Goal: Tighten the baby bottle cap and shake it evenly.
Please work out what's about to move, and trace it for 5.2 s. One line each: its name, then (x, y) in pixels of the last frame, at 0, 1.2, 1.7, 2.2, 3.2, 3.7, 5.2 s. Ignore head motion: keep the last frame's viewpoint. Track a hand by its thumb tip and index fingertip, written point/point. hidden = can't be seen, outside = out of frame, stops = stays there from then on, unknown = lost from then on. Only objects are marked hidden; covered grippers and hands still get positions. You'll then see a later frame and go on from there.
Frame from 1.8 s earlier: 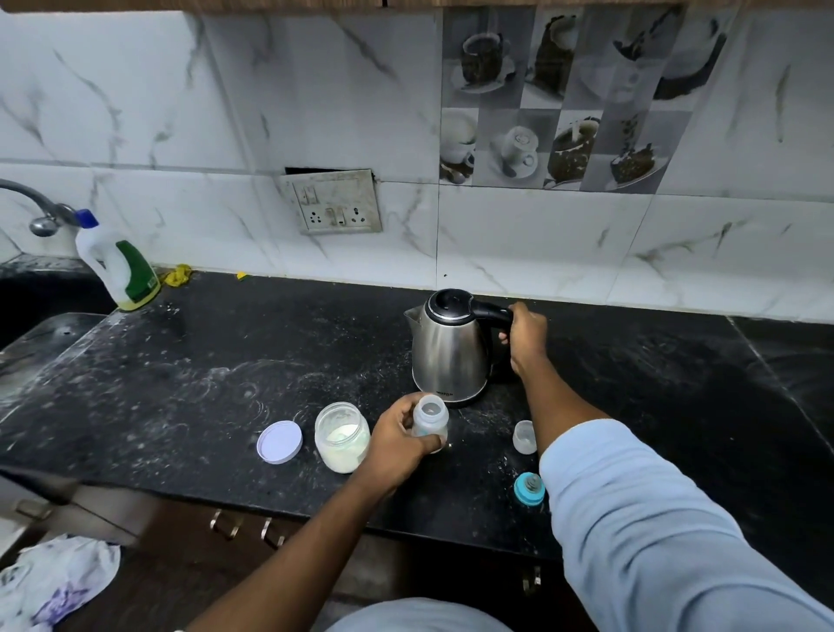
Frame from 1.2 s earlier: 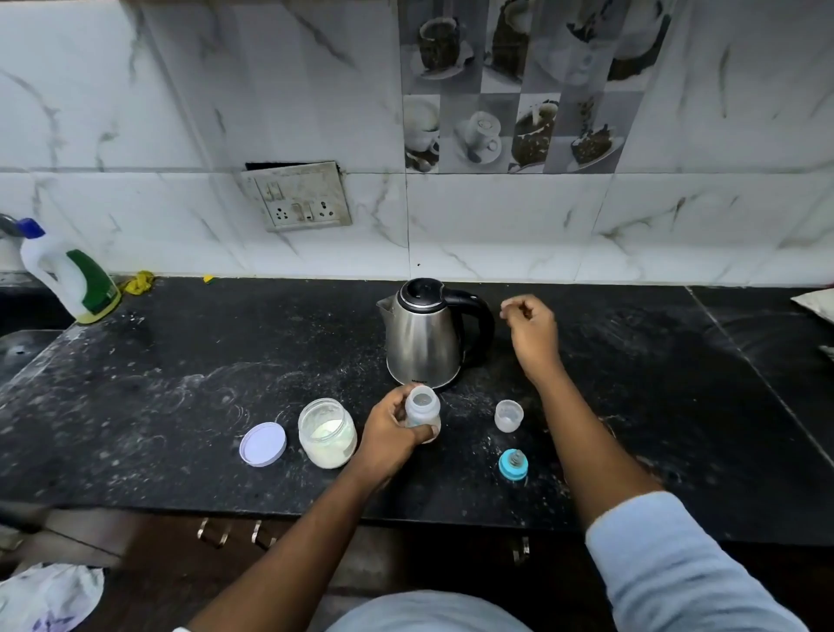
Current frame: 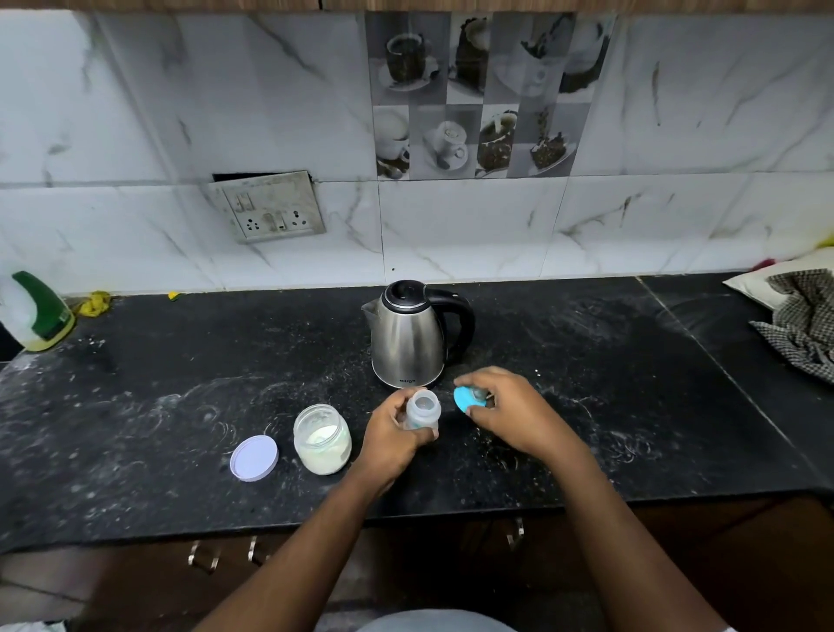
blue bottle ring with nipple: (468, 399) (424, 392) (423, 387) (431, 388) (431, 381) (425, 380) (415, 383)
left hand: (436, 438)/(427, 397) (443, 427)/(432, 386) (444, 424)/(432, 379) (446, 430)/(441, 385) (449, 419)/(437, 379) (444, 417)/(427, 371) (436, 414)/(417, 380)
right hand: (473, 411)/(456, 381) (422, 378)/(440, 378) (423, 390)/(456, 390) (428, 415)/(418, 370) (425, 400)/(429, 362) (418, 402)/(427, 347) (474, 410)/(489, 385)

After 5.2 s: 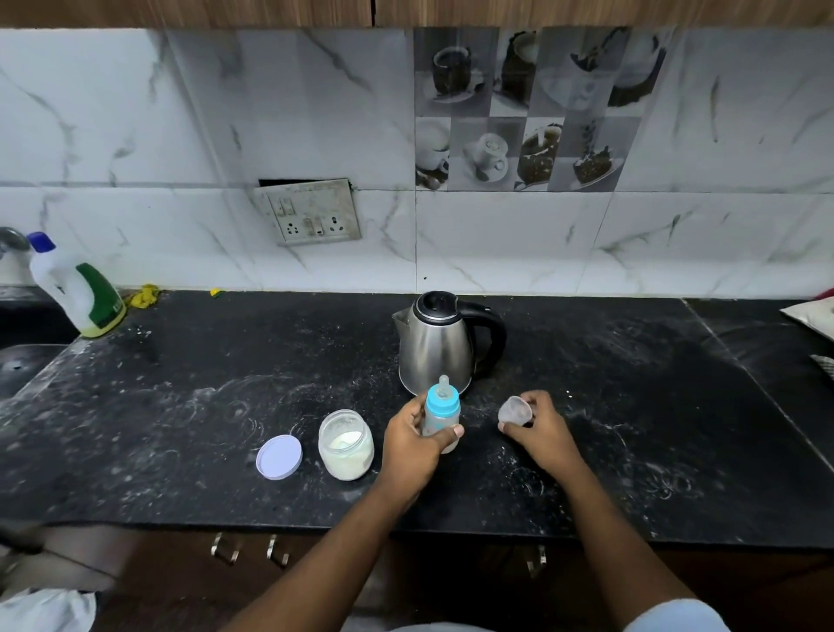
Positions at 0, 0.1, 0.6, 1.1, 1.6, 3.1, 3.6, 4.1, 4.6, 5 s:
translucent baby bottle: (440, 424) (441, 422) (448, 424) (449, 425) (448, 424) (472, 409) (445, 439) (472, 393) (471, 398) (466, 436)
blue bottle ring with nipple: (443, 399) (444, 398) (458, 406) (460, 413) (458, 410) (491, 374) (457, 396) (502, 364) (497, 365) (478, 393)
clear plastic bottle cap: (515, 412) (510, 402) (488, 391) (471, 399) (467, 394) (498, 360) (462, 378) (514, 355) (506, 354) (481, 376)
left hand: (461, 432)/(444, 395) (461, 431)/(444, 393) (470, 440)/(454, 398) (477, 442)/(464, 402) (474, 444)/(464, 407) (443, 512)/(428, 468) (447, 510)/(429, 470) (445, 507)/(424, 477) (447, 506)/(426, 461) (446, 504)/(424, 459)
right hand: (501, 429)/(517, 404) (500, 425)/(507, 394) (491, 412)/(477, 376) (481, 413)/(455, 379) (472, 407)/(453, 376) (482, 404)/(503, 345) (455, 423)/(469, 359) (483, 391)/(505, 343) (484, 394)/(502, 347) (476, 419)/(486, 358)

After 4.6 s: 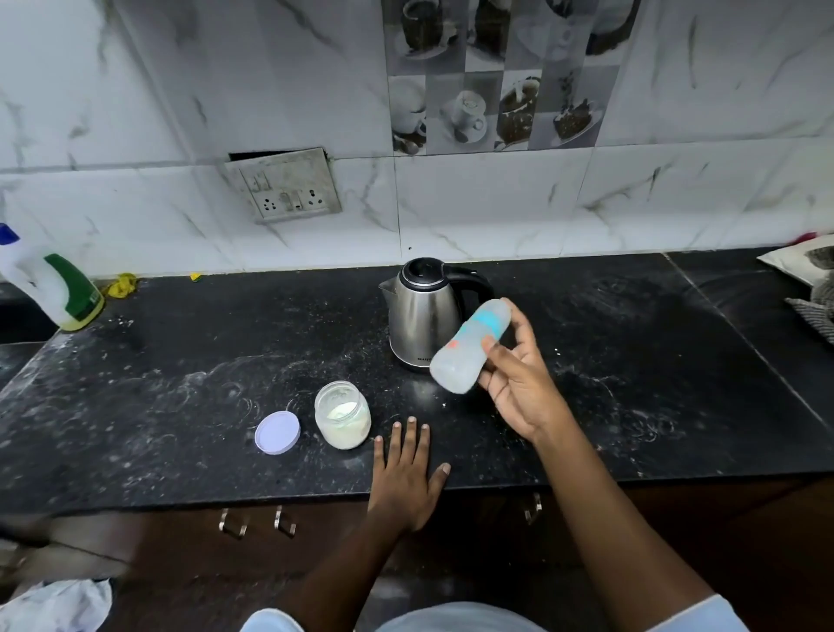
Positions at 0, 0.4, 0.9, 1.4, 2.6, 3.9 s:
translucent baby bottle: (463, 358) (460, 395) (473, 395) (488, 387) (489, 396) (487, 397)
blue bottle ring with nipple: (486, 324) (468, 353) (483, 353) (500, 345) (501, 353) (498, 355)
clear plastic bottle cap: (494, 313) (471, 336) (486, 335) (505, 327) (504, 335) (502, 337)
right hand: (475, 353)/(490, 307) (468, 377)/(475, 318) (483, 377)/(491, 319) (499, 371)/(509, 311) stops

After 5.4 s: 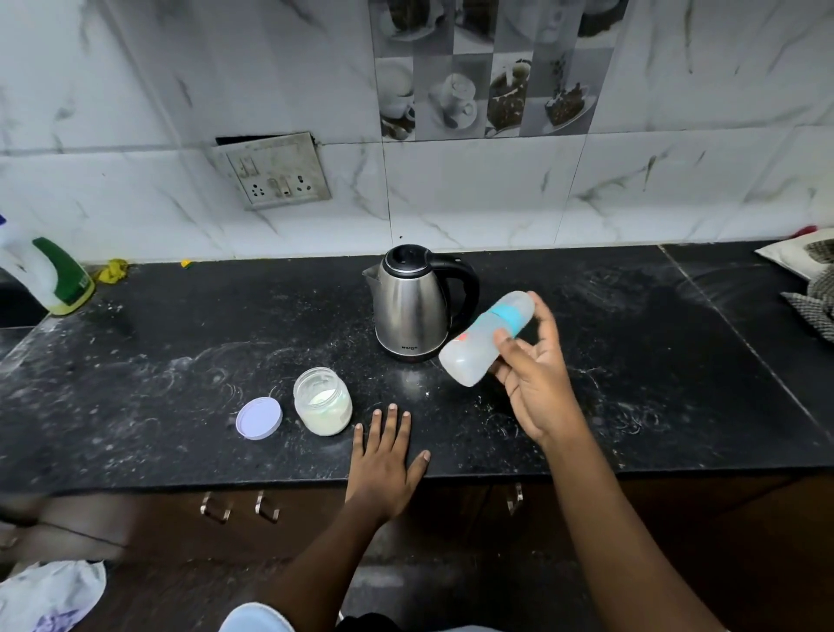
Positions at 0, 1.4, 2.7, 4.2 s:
translucent baby bottle: (474, 351) (459, 375) (466, 349) (463, 351)
blue bottle ring with nipple: (506, 319) (476, 334) (492, 314) (488, 313)
clear plastic bottle cap: (516, 308) (482, 317) (502, 301) (498, 299)
right hand: (491, 344)/(516, 296) (471, 354)/(495, 299) (478, 340)/(503, 293) (480, 338)/(506, 289)

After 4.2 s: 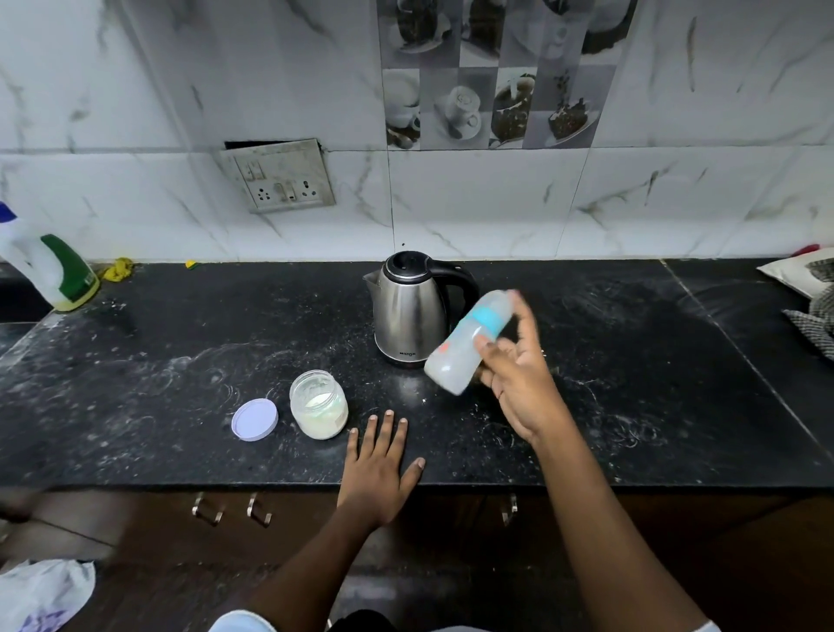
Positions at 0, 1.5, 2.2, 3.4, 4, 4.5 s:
translucent baby bottle: (459, 357) (463, 350) (467, 358) (468, 369) (460, 377) (458, 381)
blue bottle ring with nipple: (485, 321) (492, 316) (495, 322) (491, 330) (480, 336) (477, 339)
clear plastic bottle cap: (495, 306) (502, 304) (505, 310) (499, 316) (487, 320) (482, 323)

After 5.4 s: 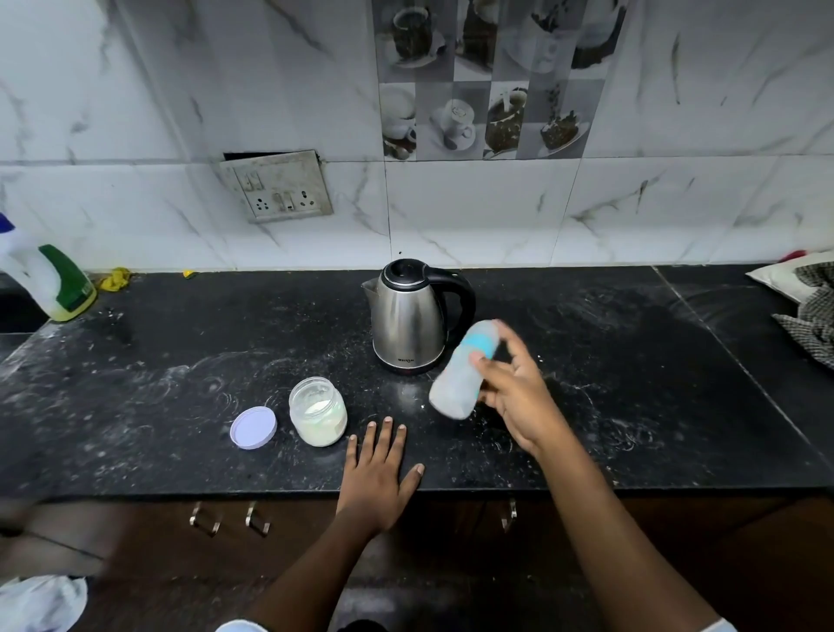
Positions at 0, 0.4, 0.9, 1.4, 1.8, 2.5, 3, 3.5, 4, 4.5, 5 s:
translucent baby bottle: (459, 384) (464, 371) (464, 376) (466, 372) (463, 398) (474, 367) (479, 364) (479, 364) (477, 363) (475, 375) (470, 381)
blue bottle ring with nipple: (480, 345) (489, 340) (487, 339) (492, 335) (473, 355) (499, 331) (504, 329) (505, 330) (501, 328) (496, 335) (487, 340)
clear plastic bottle cap: (485, 332) (497, 328) (494, 327) (500, 323) (477, 341) (507, 321) (512, 317) (512, 319) (509, 316) (503, 322) (494, 325)
right hand: (473, 358)/(491, 325) (477, 352)/(501, 320) (475, 354)/(493, 321) (479, 352)/(500, 317) (473, 366)/(484, 328) (486, 346)/(503, 313) (490, 344)/(508, 308) (491, 344)/(508, 310) (486, 347)/(503, 311) (486, 352)/(503, 317) (481, 356)/(496, 317)

